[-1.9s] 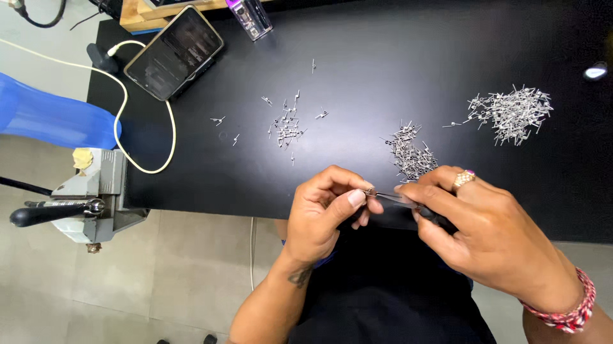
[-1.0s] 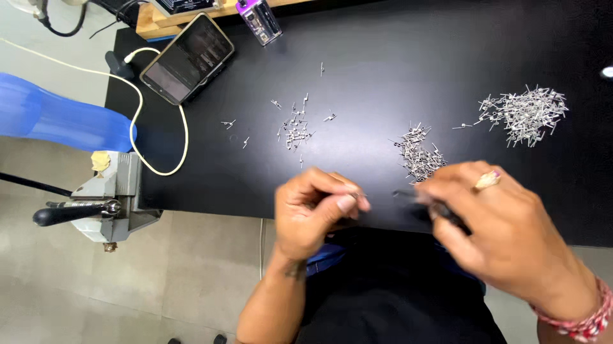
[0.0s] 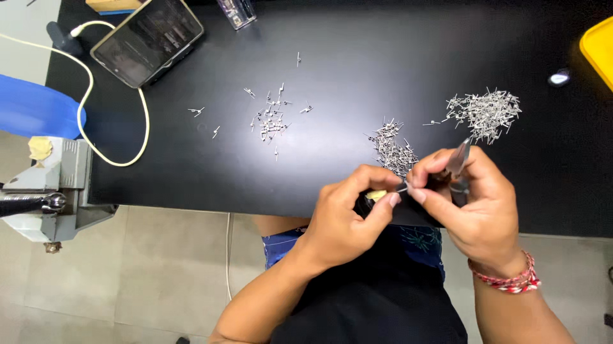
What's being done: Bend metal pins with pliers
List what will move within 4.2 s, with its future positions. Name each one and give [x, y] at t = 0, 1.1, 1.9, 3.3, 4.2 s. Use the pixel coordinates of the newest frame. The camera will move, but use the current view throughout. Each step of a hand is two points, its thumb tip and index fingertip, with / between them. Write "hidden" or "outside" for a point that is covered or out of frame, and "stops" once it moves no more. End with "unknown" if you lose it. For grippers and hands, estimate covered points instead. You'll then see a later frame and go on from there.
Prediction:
black-handled pliers: [457, 172] [411, 196] [402, 193] [454, 170] [447, 172]
black holder tool with yellow tip: [370, 200] [342, 203] [341, 190] [299, 195] [365, 198]
small metal pin: [403, 189] [361, 173] [364, 178] hidden hidden
left hand: [392, 198]/[394, 183] [353, 178]/[358, 175] [364, 186]/[359, 175] [301, 163]/[301, 150] [389, 194]/[394, 186]
right hand: [417, 189]/[432, 172] [406, 202]/[392, 181] [404, 202]/[392, 182] [449, 176]/[446, 162] [411, 185]/[427, 172]

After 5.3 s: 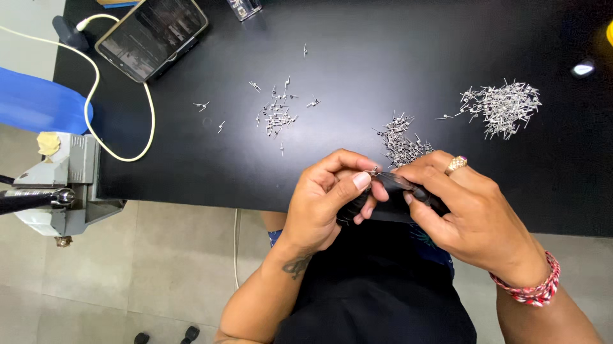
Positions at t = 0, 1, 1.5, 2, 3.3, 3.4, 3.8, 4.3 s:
black-handled pliers: [412, 188] [404, 214] [450, 183] [440, 155] [455, 152] [442, 167] [417, 175] [412, 185]
black holder tool with yellow tip: [354, 204] [343, 221] [330, 205] [263, 171] [359, 173] [362, 184] [358, 191] [353, 191]
small metal pin: [375, 172] [367, 205] [350, 173] hidden hidden hidden hidden hidden
small metal pin: hidden hidden hidden hidden [397, 156] [386, 151] [382, 156] [376, 167]
left hand: [367, 179]/[374, 172] [363, 193]/[381, 178] [338, 180]/[345, 171] [285, 158]/[279, 120] [390, 162]/[394, 155] [380, 156]/[385, 151] [372, 159]/[380, 156] [368, 160]/[369, 169]
right hand: [410, 193]/[397, 180] [411, 217]/[395, 200] [447, 188]/[436, 171] [450, 161]/[439, 150] [429, 164]/[431, 149] [427, 174]/[421, 158] [416, 180]/[401, 164] [413, 189]/[398, 173]

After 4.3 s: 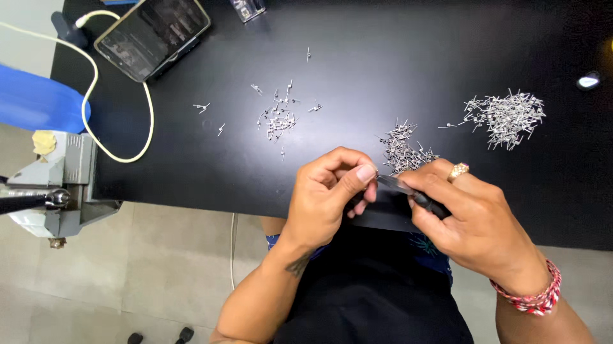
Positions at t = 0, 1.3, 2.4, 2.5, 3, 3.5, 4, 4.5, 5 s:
black-handled pliers: [414, 194] [412, 203] [488, 155] [503, 156] [462, 178] [411, 195] [417, 197] [407, 208] [412, 213]
black holder tool with yellow tip: [354, 199] hidden [350, 182] [368, 192] [377, 201] [354, 209] [350, 189] [344, 207] [346, 231]
small metal pin: [377, 175] [375, 193] hidden hidden hidden hidden hidden hidden hidden
small metal pin: hidden hidden hidden [454, 158] [408, 189] [377, 176] [377, 174] [370, 189] [373, 197]
left hand: [370, 168]/[371, 176] [367, 197]/[367, 195] [365, 187]/[375, 166] [387, 191]/[400, 173] [398, 196]/[400, 179] [366, 182]/[373, 178] [373, 188]/[381, 171] [363, 181]/[363, 190] [366, 207]/[358, 203]
right hand: [415, 197]/[400, 181] [423, 208]/[400, 186] [467, 154]/[469, 147] [459, 161]/[474, 148] [419, 195]/[432, 175] [413, 204]/[400, 184] [415, 205]/[404, 187] [411, 215]/[395, 194] [417, 217]/[395, 199]

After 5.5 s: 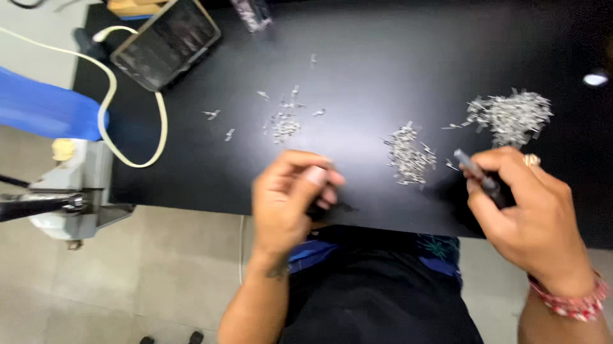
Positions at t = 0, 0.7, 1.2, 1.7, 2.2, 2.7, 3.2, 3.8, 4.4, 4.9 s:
black-handled pliers: [483, 179] [466, 172] [448, 184] [426, 202] [419, 201] [418, 207] [417, 213] [449, 166] [462, 180] [427, 202]
black holder tool with yellow tip: [317, 204] [362, 202] [375, 207] [358, 211] [356, 218] [345, 199] [356, 227] [271, 179] [381, 214] [327, 194]
small metal pin: hidden [420, 186] [408, 195] [376, 181] [380, 183] [380, 191] [376, 206] hidden hidden hidden
small metal pin: hidden hidden hidden hidden hidden hidden hidden hidden [417, 205] [384, 197]
left hand: [321, 171]/[327, 165] [385, 196]/[390, 180] [399, 204]/[396, 180] [367, 185]/[373, 182] [372, 193]/[385, 176] [373, 190]/[375, 188] [366, 209]/[370, 204] [290, 168]/[287, 132] [405, 211]/[413, 182] [330, 166]/[332, 155]
right hand: [475, 186]/[468, 170] [431, 181]/[439, 170] [418, 195]/[423, 182] [420, 207]/[406, 186] [419, 206]/[401, 190] [425, 215]/[405, 194] [432, 215]/[411, 200] [451, 165]/[446, 160] [424, 202]/[441, 181] [414, 200]/[410, 197]

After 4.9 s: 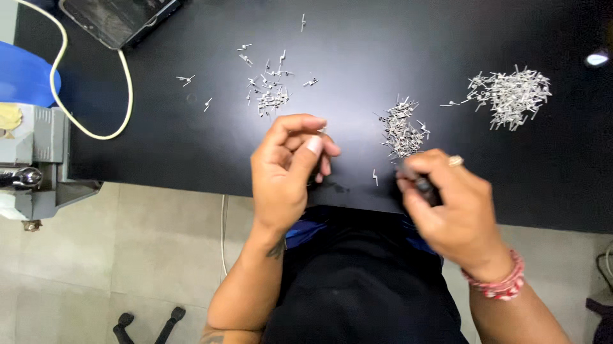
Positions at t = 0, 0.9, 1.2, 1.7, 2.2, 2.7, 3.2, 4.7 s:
black-handled pliers: [420, 183] [376, 180] [378, 175] [435, 155] [408, 179] [397, 179] [394, 183] [402, 187]
black holder tool with yellow tip: [314, 172] [313, 182] [314, 185] [347, 186] [337, 195] [339, 197] [329, 179] [330, 200]
small metal pin: [374, 177] hidden hidden [386, 172] [359, 159] [363, 160] [354, 162] [352, 177]
left hand: [318, 141]/[322, 129] [320, 153]/[325, 143] [325, 157]/[328, 147] [378, 177]/[377, 177] [349, 165]/[360, 157] [352, 168]/[360, 161] [355, 173]/[350, 159] [346, 184]/[345, 178]
right hand: [406, 180]/[403, 176] [379, 178]/[371, 173] [382, 178]/[374, 170] [396, 169]/[415, 154] [401, 184]/[387, 166] [400, 185]/[379, 168] [396, 193]/[383, 171] [412, 194]/[391, 171]

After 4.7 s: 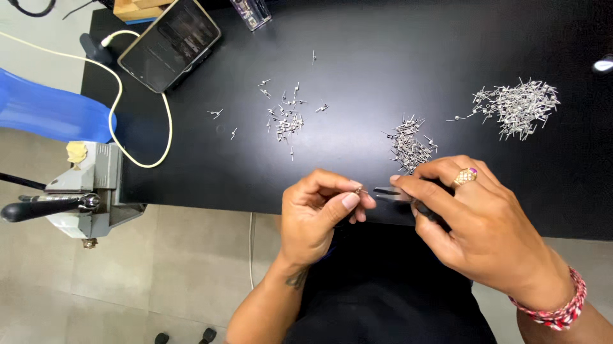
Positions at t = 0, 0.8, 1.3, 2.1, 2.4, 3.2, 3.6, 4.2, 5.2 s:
black-handled pliers: [410, 198] [475, 171] [436, 146] [485, 169] [469, 168] [448, 193] [416, 190] [415, 195] [429, 198]
black holder tool with yellow tip: [343, 212] [304, 196] [312, 187] [377, 188] [377, 192] [357, 204] [356, 210] [338, 191] [356, 211]
left hand: [357, 197]/[356, 191] [303, 172]/[298, 171] [315, 159]/[320, 155] [394, 186]/[405, 173] [398, 190]/[408, 176] [371, 179]/[376, 173] [366, 180]/[373, 175] [369, 177]/[370, 180] [366, 189]/[366, 184]
right hand: [420, 204]/[398, 183] [468, 180]/[462, 165] [446, 151]/[437, 140] [489, 166]/[474, 161] [467, 172]/[456, 160] [431, 198]/[424, 179] [418, 192]/[403, 175] [417, 202]/[402, 184] [435, 203]/[413, 181]

